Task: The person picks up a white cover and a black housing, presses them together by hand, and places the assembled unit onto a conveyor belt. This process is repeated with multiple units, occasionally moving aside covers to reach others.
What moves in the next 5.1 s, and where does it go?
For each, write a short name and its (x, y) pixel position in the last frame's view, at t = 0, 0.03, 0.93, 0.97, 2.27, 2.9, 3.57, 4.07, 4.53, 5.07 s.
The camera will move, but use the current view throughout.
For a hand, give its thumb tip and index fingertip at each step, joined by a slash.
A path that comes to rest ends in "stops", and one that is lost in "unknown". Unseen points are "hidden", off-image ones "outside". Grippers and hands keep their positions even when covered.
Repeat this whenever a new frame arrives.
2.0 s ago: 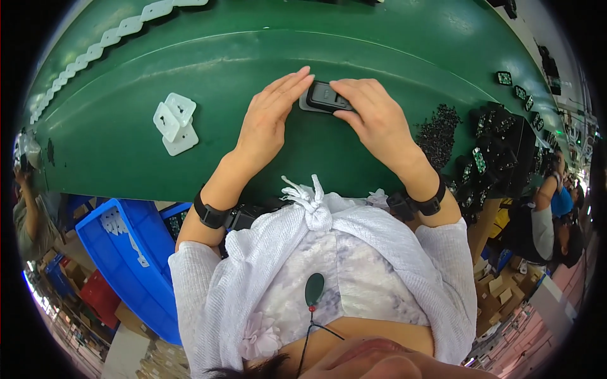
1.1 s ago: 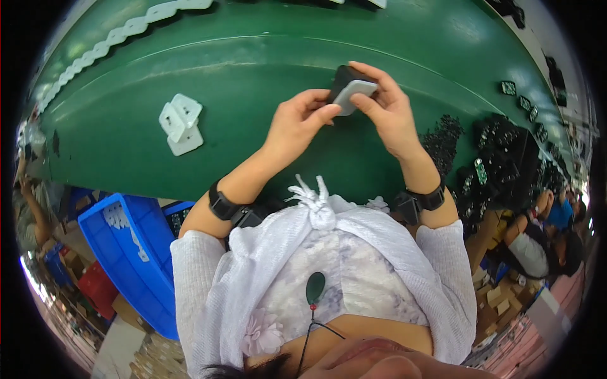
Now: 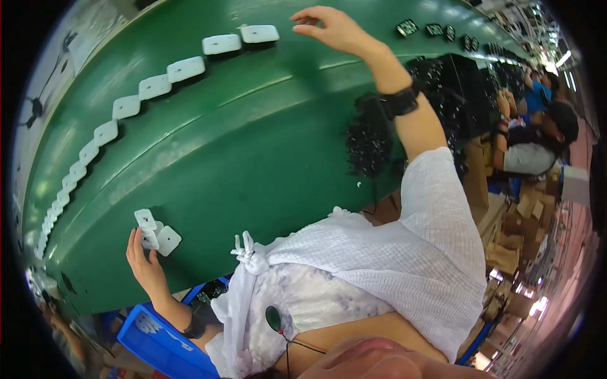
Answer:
white plastic cover: (149, 238) (149, 238) (251, 156) (253, 153) (255, 158) (269, 109) (286, 62) (282, 29) (270, 29) (270, 29)
black plastic housing: hidden hidden (387, 65) (371, 70) (276, 145) (277, 152) (277, 52) (283, 40) (269, 39) (269, 39)
white plastic cover: (168, 241) (168, 241) (168, 241) (168, 241) (168, 241) (168, 241) (168, 241) (171, 228) (180, 224) (221, 165)
left hand: (150, 251)/(137, 225) (150, 253)/(137, 228) (252, 169)/(235, 144) (254, 168)/(237, 143) (244, 161)/(252, 134) (248, 170)/(262, 142) (223, 187)/(201, 166) (178, 233)/(160, 221) (186, 225)/(168, 213) (224, 167)/(211, 149)
right hand: (298, 27)/(299, 17) (308, 30)/(309, 18) (389, 70)/(397, 50) (376, 78)/(383, 57) (285, 158)/(274, 139) (282, 159)/(267, 140) (286, 61)/(275, 40) (279, 24)/(277, 20) (407, 79)/(415, 62) (396, 92)/(405, 77)

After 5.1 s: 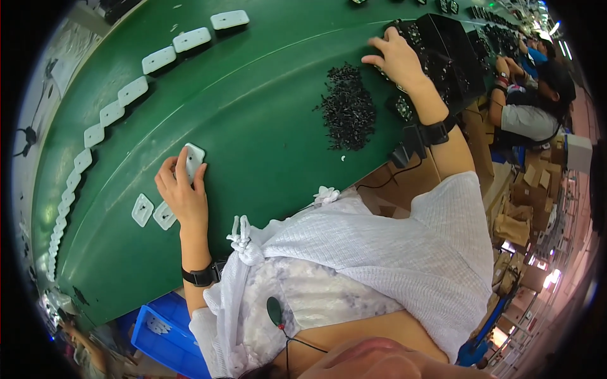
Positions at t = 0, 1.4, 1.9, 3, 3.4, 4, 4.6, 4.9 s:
white plastic cover: (192, 161) (204, 156) (178, 181) (179, 131) (234, 20) (214, 29) stops
black plastic housing: (387, 64) (241, 140) (178, 171) (164, 132) (221, 25) (217, 40) stops
white plastic cover: (165, 215) (165, 215) (165, 215) (165, 215) (165, 215) (172, 215) (207, 149) (219, 156)
black plastic housing: outside outside outside outside outside outside (242, 103) (246, 99)
left hand: (201, 163)/(184, 148) (212, 155)/(206, 146) (195, 172)/(191, 145) (224, 141)/(212, 126) (198, 195)/(180, 181) (182, 223)/(163, 210) (220, 159)/(201, 136) (229, 166)/(216, 141)
right hand: (368, 58)/(374, 41) (279, 130)/(265, 109) (231, 140)/(207, 132) (215, 99)/(206, 75) (250, 16)/(248, 8) outside (254, 101)/(244, 86) (255, 82)/(253, 66)

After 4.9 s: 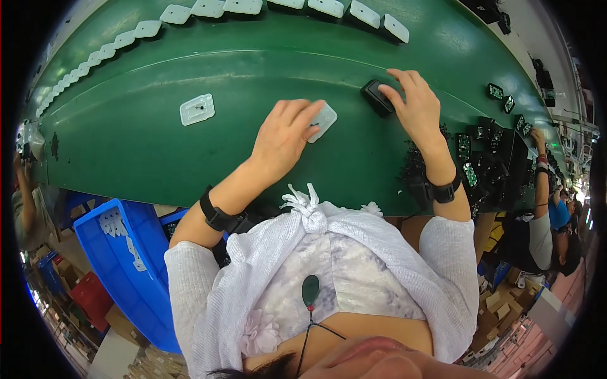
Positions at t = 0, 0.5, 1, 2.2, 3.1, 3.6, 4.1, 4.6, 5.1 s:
white plastic cover: (321, 120) (323, 120) hidden (360, 79) (406, 36) (399, 30) (355, 110) (363, 125) (365, 136)
black plastic housing: (378, 97) (380, 100) (321, 117) (354, 64) (404, 45) (394, 74) (371, 131) (359, 132) (350, 133)
left hand: (313, 134)/(323, 106) (309, 124)/(322, 104) (293, 122)/(316, 104) (329, 103)/(326, 85) (189, 120)/(179, 102) (182, 106)/(173, 90) (321, 105)/(324, 82) (333, 134)/(332, 98) (337, 137)/(339, 106)
right hand: (383, 88)/(391, 75) (378, 112)/(388, 91) (338, 130)/(327, 107) (360, 79)/(364, 54) (401, 36)/(396, 19) (382, 42)/(388, 19) (340, 135)/(352, 85) (343, 147)/(362, 95) (352, 159)/(360, 106)

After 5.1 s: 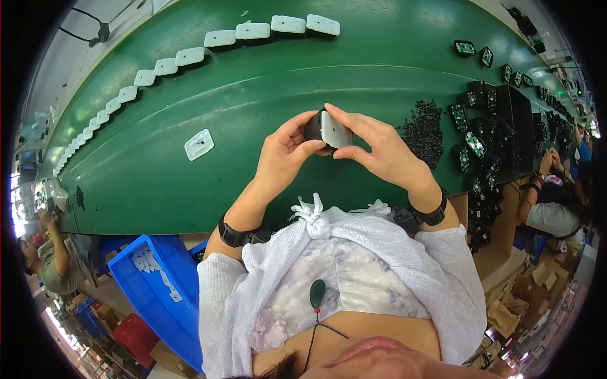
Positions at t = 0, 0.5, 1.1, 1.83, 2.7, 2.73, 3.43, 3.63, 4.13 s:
white plastic cover: (335, 131) (317, 129) (323, 143) (332, 126) (333, 84) (336, 72) (351, 23) (335, 26) (326, 25)
black plastic housing: (316, 132) hidden hidden (329, 143) (321, 83) (324, 72) (351, 35) (335, 38) (324, 36)
black plastic housing: (464, 47) (464, 47) (464, 47) (464, 47) (464, 47) (464, 47) (464, 47) (464, 47) (441, 42)
left hand: (320, 141)/(317, 112) (300, 132)/(299, 113) (300, 144)/(303, 120) (311, 125)/(314, 113) (309, 132)/(303, 111) (304, 134)/(299, 113) (216, 146)/(212, 133) (197, 155)/(184, 138) (190, 157)/(182, 142)
right hand: (337, 156)/(329, 106) (319, 151)/(315, 108) (317, 144)/(317, 125) (358, 110)/(335, 109) (346, 84)/(341, 71) (349, 70)/(343, 58) (357, 24)/(359, 28) (340, 30)/(349, 35) (436, 47)/(432, 36)

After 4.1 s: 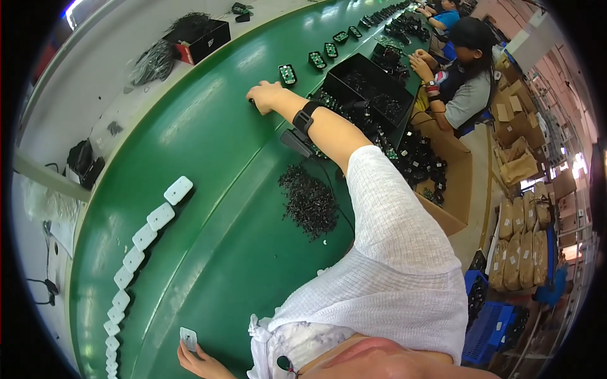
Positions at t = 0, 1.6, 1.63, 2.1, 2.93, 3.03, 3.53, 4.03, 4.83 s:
white plastic cover: (189, 339) (226, 282) (226, 282) hidden hidden hidden hidden (199, 215) (188, 145)
black plastic housing: (257, 100) (231, 248) (231, 254) (230, 279) (232, 279) (232, 277) (228, 266) (190, 205) (193, 157)
left hand: (193, 344)/(178, 340) (236, 283)/(213, 272) (236, 284)/(213, 272) (230, 300)/(221, 280) (227, 302)/(220, 280) (229, 302)/(222, 279) (232, 280)/(211, 275) (227, 280)/(221, 265) outside
right hand: (258, 106)/(249, 100) (244, 244)/(228, 234) (243, 247)/(227, 238) (239, 273)/(221, 273) (239, 273)/(219, 276) (240, 272)/(222, 275) (228, 265)/(212, 259) (201, 199)/(185, 189) (180, 137)/(180, 136)

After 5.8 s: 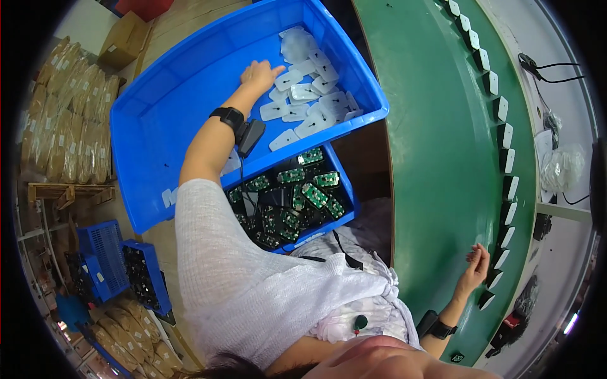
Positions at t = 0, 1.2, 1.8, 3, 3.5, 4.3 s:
bunch of white plastic covers: (299, 62) (332, 92) (332, 100) (318, 79) (482, 195) (469, 281)
left hand: (285, 71)/(267, 66) (347, 93)/(324, 78) (338, 90)/(326, 84) (305, 64)/(315, 68) (438, 133)/(440, 131) (453, 204)/(458, 194)
right hand: (478, 251)/(477, 244) (431, 219)/(430, 213) (429, 216)/(428, 212) (428, 216)/(428, 212) (437, 217)/(435, 209) (430, 363)/(434, 366)

